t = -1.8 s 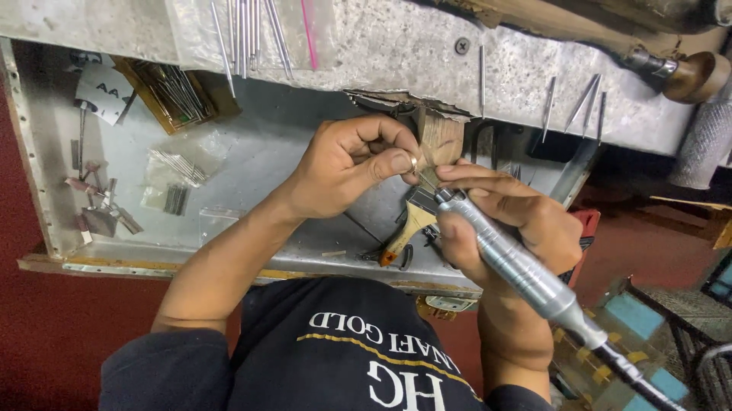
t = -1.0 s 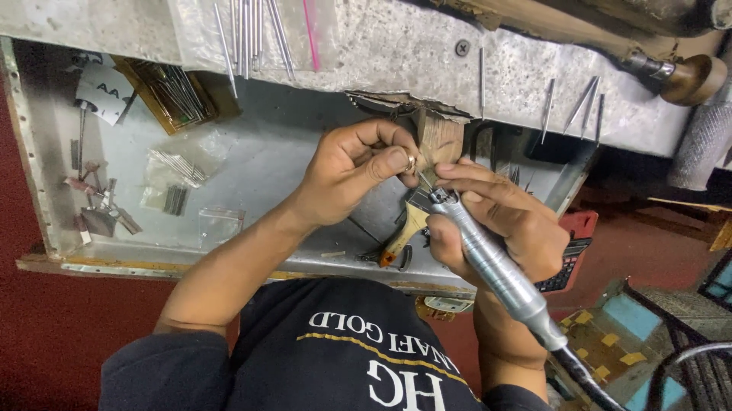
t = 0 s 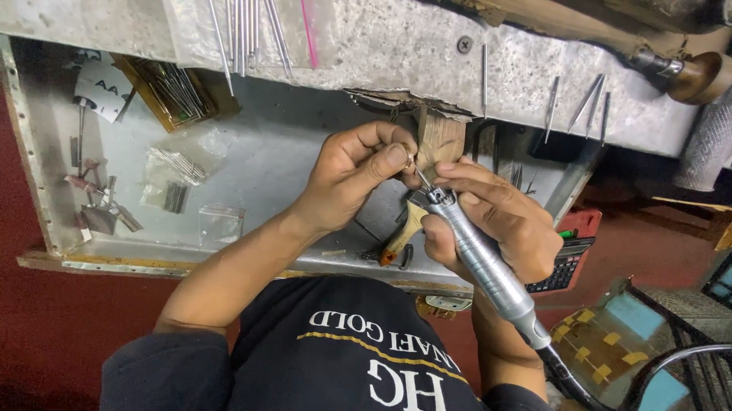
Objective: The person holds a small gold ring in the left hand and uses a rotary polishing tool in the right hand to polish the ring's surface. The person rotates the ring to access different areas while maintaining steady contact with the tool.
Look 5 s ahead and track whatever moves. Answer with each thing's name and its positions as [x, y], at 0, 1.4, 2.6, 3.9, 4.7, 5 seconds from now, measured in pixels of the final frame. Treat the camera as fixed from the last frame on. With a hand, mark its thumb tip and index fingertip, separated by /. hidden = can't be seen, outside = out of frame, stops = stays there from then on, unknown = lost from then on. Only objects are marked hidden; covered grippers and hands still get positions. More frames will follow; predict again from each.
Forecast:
silver rotary polishing tool: [486, 264] [504, 264] [504, 258] [491, 266] [501, 259] [493, 262]
right hand: [430, 224]/[468, 207] [432, 230]/[482, 205] [439, 225]/[483, 195] [433, 220]/[479, 206] [440, 219]/[479, 207] [438, 226]/[482, 199]

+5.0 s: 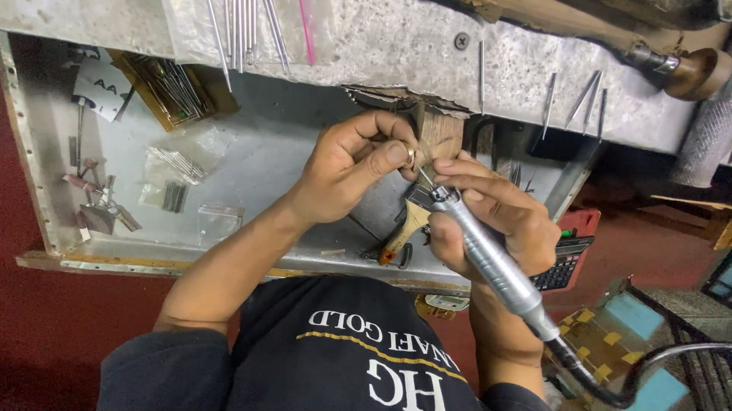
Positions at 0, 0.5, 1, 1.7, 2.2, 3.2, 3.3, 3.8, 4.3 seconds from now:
silver rotary polishing tool: [491, 258] [480, 257] [475, 257] [497, 260] [507, 261] [480, 265] [492, 263] [518, 248] [491, 262]
right hand: [436, 223]/[480, 196] [425, 221]/[465, 201] [422, 220]/[463, 200] [430, 220]/[493, 187] [434, 214]/[467, 215] [428, 221]/[473, 206] [423, 216]/[464, 219] [448, 200]/[480, 204] [430, 215]/[472, 207]

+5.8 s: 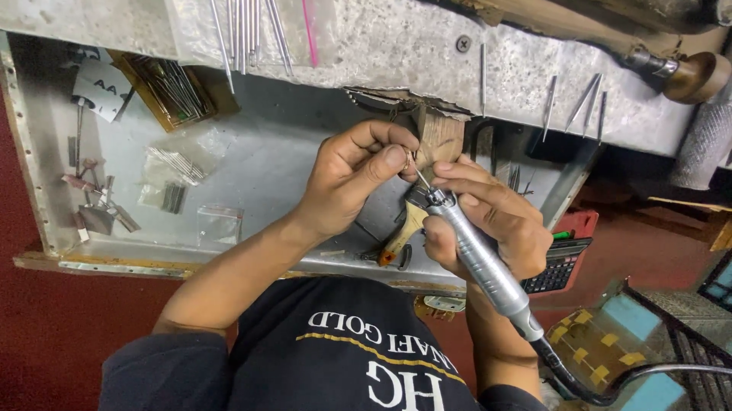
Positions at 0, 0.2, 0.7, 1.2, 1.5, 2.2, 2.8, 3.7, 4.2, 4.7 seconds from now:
silver rotary polishing tool: [482, 261] [480, 262] [494, 265] [501, 262] [483, 268] [515, 254] [501, 265] [496, 266] [499, 266] [491, 266]
right hand: [431, 228]/[468, 205] [430, 225]/[469, 206] [431, 229]/[473, 211] [434, 223]/[463, 199] [424, 230]/[469, 213] [444, 214]/[482, 200] [436, 217]/[474, 214] [433, 220]/[477, 213] [442, 221]/[484, 209] [444, 231]/[484, 207]

